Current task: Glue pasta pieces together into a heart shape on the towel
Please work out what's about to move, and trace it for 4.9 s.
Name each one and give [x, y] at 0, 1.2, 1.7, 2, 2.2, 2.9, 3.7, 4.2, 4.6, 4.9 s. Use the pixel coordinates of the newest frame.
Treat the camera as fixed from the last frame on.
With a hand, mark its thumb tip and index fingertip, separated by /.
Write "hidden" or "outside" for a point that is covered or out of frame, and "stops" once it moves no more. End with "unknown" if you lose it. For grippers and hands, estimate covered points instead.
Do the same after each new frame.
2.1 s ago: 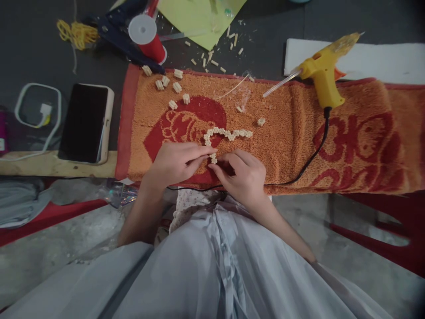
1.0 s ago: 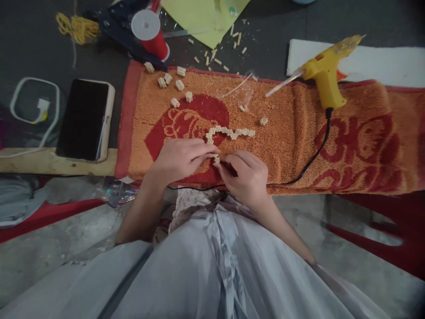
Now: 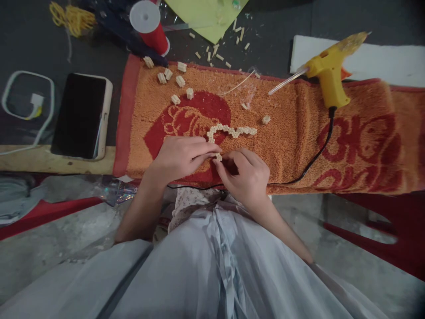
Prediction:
left hand: [212, 153]/[218, 151] [212, 152]/[218, 150] [212, 152]/[218, 150] [211, 152]/[219, 150] [211, 152]/[220, 149] [193, 149]/[196, 150] [194, 149]/[196, 150] [209, 154]/[220, 145] [207, 153]/[218, 149] [207, 153]/[218, 150]

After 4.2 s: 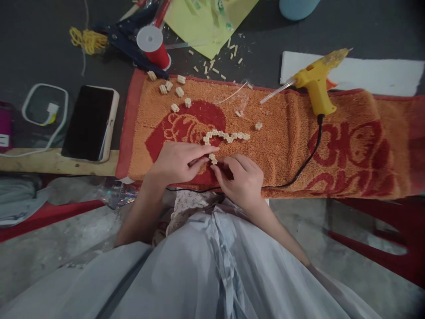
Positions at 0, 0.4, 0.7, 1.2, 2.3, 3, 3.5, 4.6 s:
left hand: [206, 158]/[216, 150] [203, 157]/[214, 154] [204, 157]/[215, 155] [190, 153]/[198, 148] [194, 143]/[209, 139] [196, 157]/[211, 161] [202, 158]/[217, 147] [207, 155]/[215, 154]
right hand: [214, 164]/[219, 165] [215, 163]/[217, 165] [215, 163]/[217, 166] [225, 177]/[221, 175] [235, 175]/[229, 178] [234, 175]/[229, 178] [213, 167]/[221, 165] [216, 163]/[216, 165]

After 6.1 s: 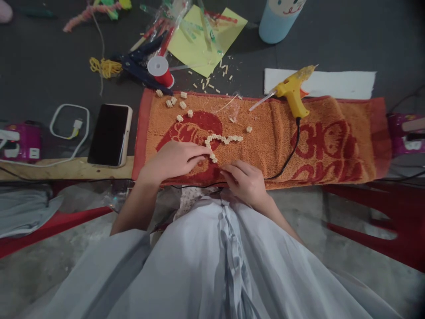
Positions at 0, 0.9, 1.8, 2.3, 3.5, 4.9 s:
small ridged pasta piece: [169, 104] [169, 104] [162, 101] [187, 121] [208, 132] [190, 115]
small ridged pasta piece: [183, 95] [183, 95] [183, 95] [183, 95] [183, 95] [188, 111]
left hand: [203, 156]/[212, 153] [177, 133]/[179, 133] [164, 106]/[164, 102] [190, 125]/[191, 123] [172, 122]/[174, 121] [184, 113]/[185, 102]
right hand: [223, 171]/[221, 169] [214, 148]/[210, 145] [206, 140]/[200, 140] [198, 133]/[194, 125] [207, 132]/[211, 132] [193, 112]/[186, 110]

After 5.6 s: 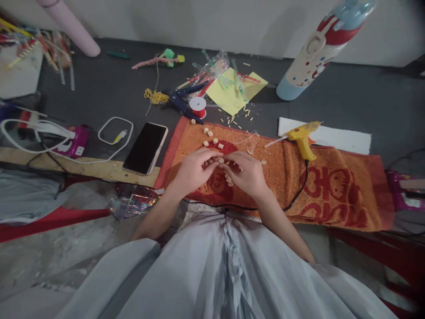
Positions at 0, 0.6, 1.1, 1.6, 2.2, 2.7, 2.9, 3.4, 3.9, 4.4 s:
small ridged pasta piece: [221, 160] [238, 172] [238, 188] [240, 189] [239, 189] [238, 186] [242, 185] [236, 187] stops
left hand: [216, 162]/[223, 157] [225, 168]/[229, 165] [228, 183]/[233, 180] [226, 184]/[233, 181] [226, 185]/[231, 184] [226, 187]/[228, 188] stops
right hand: [222, 164]/[221, 162] [240, 174]/[237, 175] [239, 191]/[238, 189] [239, 191]/[239, 189] [239, 191]/[239, 189] [238, 189]/[238, 187] [243, 187]/[243, 184] [236, 189]/[236, 188] stops

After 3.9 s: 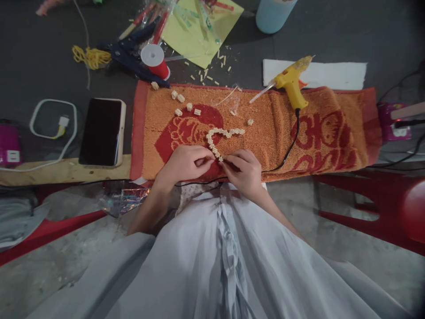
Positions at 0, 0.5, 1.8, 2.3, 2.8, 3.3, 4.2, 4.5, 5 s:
left hand: [210, 161]/[213, 161] [210, 161]/[213, 161] [212, 159]/[219, 150] [214, 157]/[219, 152] [205, 162]/[213, 160] stops

